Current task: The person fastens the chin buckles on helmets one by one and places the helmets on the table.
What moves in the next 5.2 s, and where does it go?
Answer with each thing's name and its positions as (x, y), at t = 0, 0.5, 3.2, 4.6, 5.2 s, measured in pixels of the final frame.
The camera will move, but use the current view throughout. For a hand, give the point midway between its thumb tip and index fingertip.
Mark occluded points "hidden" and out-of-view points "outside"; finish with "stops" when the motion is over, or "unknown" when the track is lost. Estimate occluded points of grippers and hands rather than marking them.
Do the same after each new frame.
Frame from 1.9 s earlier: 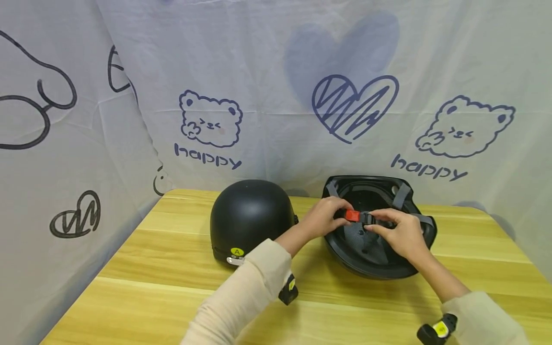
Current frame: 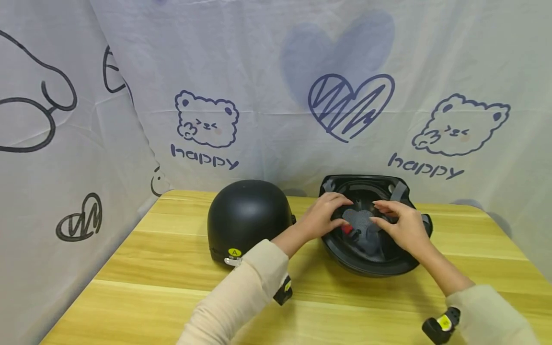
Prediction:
black helmet with yellow sticker: (374, 225) (374, 225) (377, 237) (375, 216) (378, 204)
left hand: (345, 211) (347, 205) (328, 186) (339, 173) (340, 175)
right hand: (366, 209) (381, 188) (406, 196) (411, 190) (416, 187)

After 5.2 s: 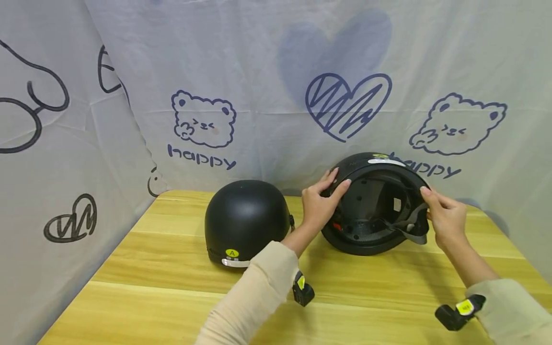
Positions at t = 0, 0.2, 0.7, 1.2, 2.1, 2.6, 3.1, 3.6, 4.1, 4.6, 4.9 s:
black helmet with yellow sticker: (375, 203) (376, 199) (375, 191) (376, 191) (373, 194) (373, 194) (373, 199) (372, 216) (370, 233) (368, 242) (368, 246)
left hand: (338, 175) (337, 176) (334, 177) (336, 179) (329, 177) (329, 182) (330, 191) (329, 208) (329, 229) (328, 241) (329, 246)
right hand: (414, 187) (413, 183) (411, 181) (414, 178) (413, 192) (411, 198) (409, 210) (409, 227) (407, 248) (404, 257) (402, 261)

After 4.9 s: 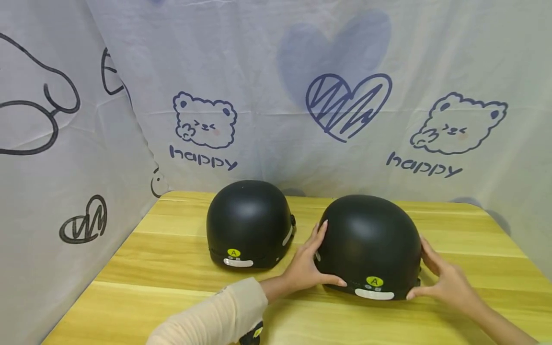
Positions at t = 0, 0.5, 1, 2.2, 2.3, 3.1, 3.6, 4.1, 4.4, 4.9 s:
black helmet with yellow sticker: (369, 245) (369, 248) (369, 247) (378, 240) (378, 239) (385, 234) stops
left hand: (330, 246) (332, 248) (333, 249) (340, 243) (341, 243) (348, 237) (349, 236) (341, 239) (330, 236) (302, 225)
right hand: (403, 260) (401, 260) (402, 257) (409, 252) (410, 251) (416, 245) (418, 245) (428, 245) (416, 243) (383, 237)

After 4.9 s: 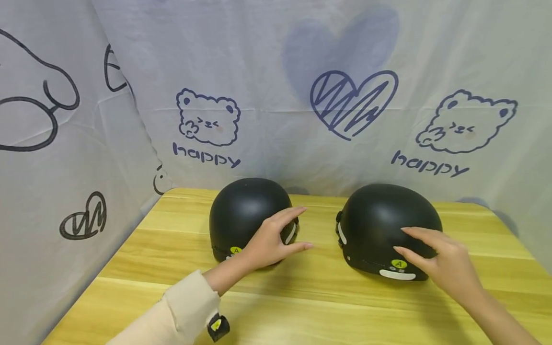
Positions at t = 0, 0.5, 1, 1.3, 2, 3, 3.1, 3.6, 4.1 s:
left hand: (306, 224) (270, 214) (233, 211) (220, 213) (217, 232) (219, 233) (220, 233) (217, 230) (215, 223)
right hand: (388, 237) (354, 233) (327, 229) (309, 230) (281, 237) (278, 239) (278, 239) (278, 233) (281, 224)

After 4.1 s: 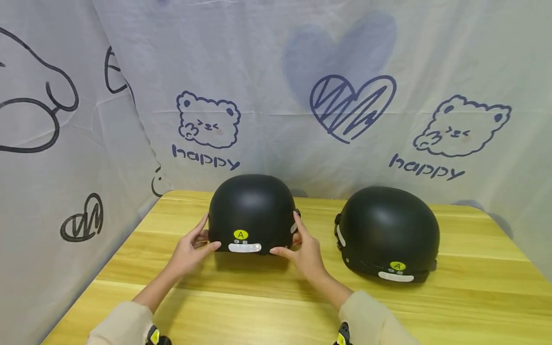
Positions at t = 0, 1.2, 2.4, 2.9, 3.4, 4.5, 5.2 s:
black helmet with yellow sticker: (253, 214) (256, 196) (260, 199) (264, 198) (263, 196) (264, 206) (264, 210)
left hand: (215, 225) (214, 207) (216, 190) (218, 188) (222, 183) (224, 183) (224, 189)
right hand: (281, 226) (290, 205) (295, 204) (300, 199) (302, 193) (301, 198) (302, 201)

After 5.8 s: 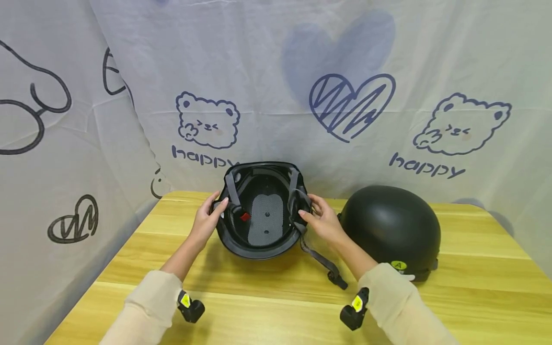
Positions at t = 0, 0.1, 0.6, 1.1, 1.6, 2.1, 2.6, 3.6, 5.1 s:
left hand: (224, 195) (224, 195) (224, 195) (226, 197) (225, 202) (227, 205) (230, 203) (251, 224) (246, 230)
right hand: (301, 201) (301, 200) (301, 197) (299, 195) (298, 198) (302, 199) (303, 200) (301, 193) (283, 192)

